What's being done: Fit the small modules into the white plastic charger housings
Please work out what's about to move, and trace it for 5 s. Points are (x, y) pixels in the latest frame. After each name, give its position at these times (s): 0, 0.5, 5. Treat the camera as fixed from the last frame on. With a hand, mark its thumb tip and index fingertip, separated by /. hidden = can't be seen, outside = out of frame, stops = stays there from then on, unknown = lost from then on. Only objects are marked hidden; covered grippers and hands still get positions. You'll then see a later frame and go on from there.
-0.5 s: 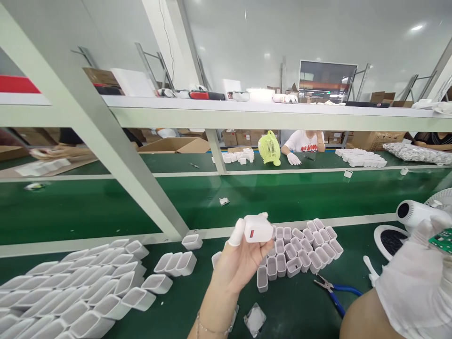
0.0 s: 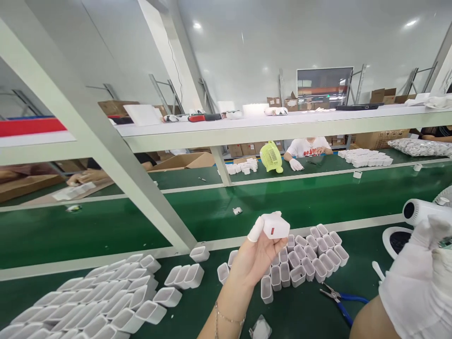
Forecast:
white charger housing: (276, 227) (271, 188) (308, 218)
left hand: (266, 213)/(276, 212) (270, 185)/(269, 184) outside

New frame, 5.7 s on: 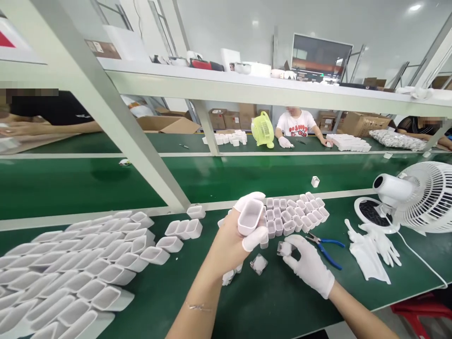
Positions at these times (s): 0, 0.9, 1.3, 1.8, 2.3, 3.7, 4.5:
white charger housing: (250, 216) (260, 208) (258, 206) (260, 207) (269, 202) (270, 209) (278, 180)
small white-wrapped circuit module: (285, 249) (274, 199) (271, 204) (266, 203) (271, 201) (273, 207) hidden
left hand: (266, 223)/(262, 214) (272, 216)/(269, 188) (270, 213)/(265, 190) (272, 213)/(271, 190) (279, 208)/(278, 185) (262, 208)/(277, 200) (276, 159)/(284, 177)
right hand: (287, 252)/(283, 253) (280, 213)/(276, 188) (274, 217)/(265, 201) (267, 227)/(259, 194) (274, 195)/(264, 183) (267, 213)/(255, 184) (334, 177)/(314, 163)

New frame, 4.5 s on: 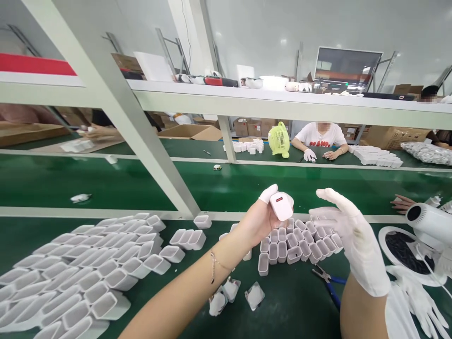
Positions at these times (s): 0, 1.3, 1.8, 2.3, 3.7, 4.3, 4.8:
white charger housing: (282, 206) hidden hidden (231, 301) (318, 207) (296, 233) (268, 275)
small white-wrapped circuit module: hidden hidden hidden hidden hidden (298, 231) (289, 270)
right hand: (354, 218)/(328, 191) (292, 292)/(276, 259) unknown

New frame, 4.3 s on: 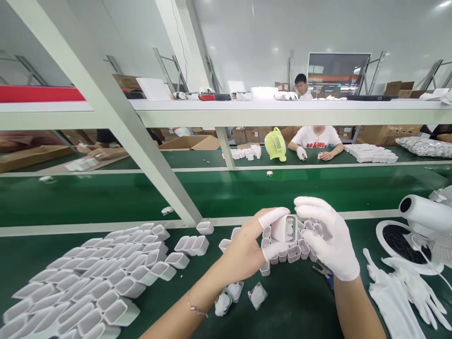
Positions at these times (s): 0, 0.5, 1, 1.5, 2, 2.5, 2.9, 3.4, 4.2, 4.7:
white charger housing: (284, 229) (262, 270) (213, 302) (205, 299) stops
small white-wrapped circuit module: (290, 229) (284, 267) (280, 299) (290, 307) (294, 292) (290, 300) (290, 298) (291, 303) hidden hidden
white charger housing: (265, 267) (265, 267) (265, 267) (263, 266) (259, 284) (269, 294) (272, 293) (281, 300) (260, 234) (269, 194)
small white-wrapped circuit module: (167, 210) (167, 210) (167, 210) (167, 210) (167, 210) (167, 210) (167, 210) (167, 210) (167, 210) (202, 224)
left hand: (286, 240)/(289, 210) (262, 271)/(275, 245) (208, 310)/(220, 286) (251, 277)/(259, 273) (263, 299)/(266, 277) (275, 304)/(282, 276) (277, 303)/(284, 276) (294, 318)/(295, 282) (256, 209)/(264, 225) (270, 197)/(274, 189)
right hand: (302, 237)/(297, 208) (276, 256)/(267, 261) (288, 292)/(285, 298) (302, 319)/(293, 298) (297, 303)/(299, 274) (298, 310)/(289, 287) (301, 309)/(291, 291) (292, 305)/(286, 257) (286, 286)/(276, 269) (283, 287)/(271, 285)

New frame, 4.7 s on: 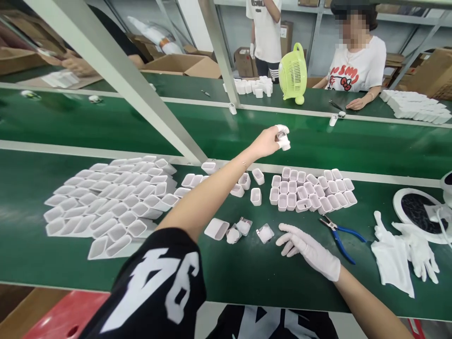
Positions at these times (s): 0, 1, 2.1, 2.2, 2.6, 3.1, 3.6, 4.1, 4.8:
white charger housing: (282, 140) (402, 168) stops
white charger housing: (256, 197) (256, 197) (258, 237) (259, 238) (262, 244) (264, 250) (274, 255) (279, 257) (268, 266)
small white-wrapped circuit module: (228, 174) (279, 212) (279, 240) (280, 241) (281, 246) (283, 249) (288, 246) (290, 247) hidden
left hand: (283, 144)/(288, 135) (281, 221)/(286, 182) (260, 242)/(272, 223) (260, 243)/(274, 224) (263, 245)/(278, 227) (268, 248)/(284, 230) (281, 260)/(293, 237) (284, 259)/(298, 237) (275, 269)/(295, 236)
right hand: (292, 235)/(278, 228) (286, 240)/(294, 205) (281, 252)/(281, 228) (283, 251)/(283, 228) (285, 255)/(282, 235) (289, 256)/(277, 259) (284, 252)/(281, 214) (273, 246)/(275, 223) (278, 260)/(268, 262)

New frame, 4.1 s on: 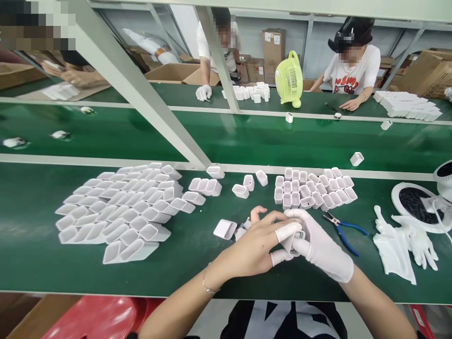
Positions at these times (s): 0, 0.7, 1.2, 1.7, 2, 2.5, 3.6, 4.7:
white charger housing: (292, 240) (290, 239) (273, 211) (281, 184) (275, 143) (282, 159) stops
white charger housing: (278, 196) (278, 196) (278, 196) (278, 196) (278, 196) (278, 196) (266, 269) (277, 276)
small white-wrapped circuit module: (272, 231) (272, 231) (272, 231) (272, 231) (272, 231) (272, 231) (286, 237) (288, 275)
left hand: (293, 250)/(305, 229) (287, 255)/(303, 228) (266, 199)/(279, 189) (275, 169)/(281, 177) (275, 153)/(280, 141) (275, 181)/(278, 179) (265, 287)/(270, 252) (280, 281)/(284, 258)
right hand: (283, 238)/(282, 218) (289, 248)/(280, 251) (311, 223)/(307, 215) (293, 244)/(282, 241) (294, 243)/(285, 240) (294, 243)/(286, 239) (293, 240)/(290, 222) (302, 286)/(297, 262)

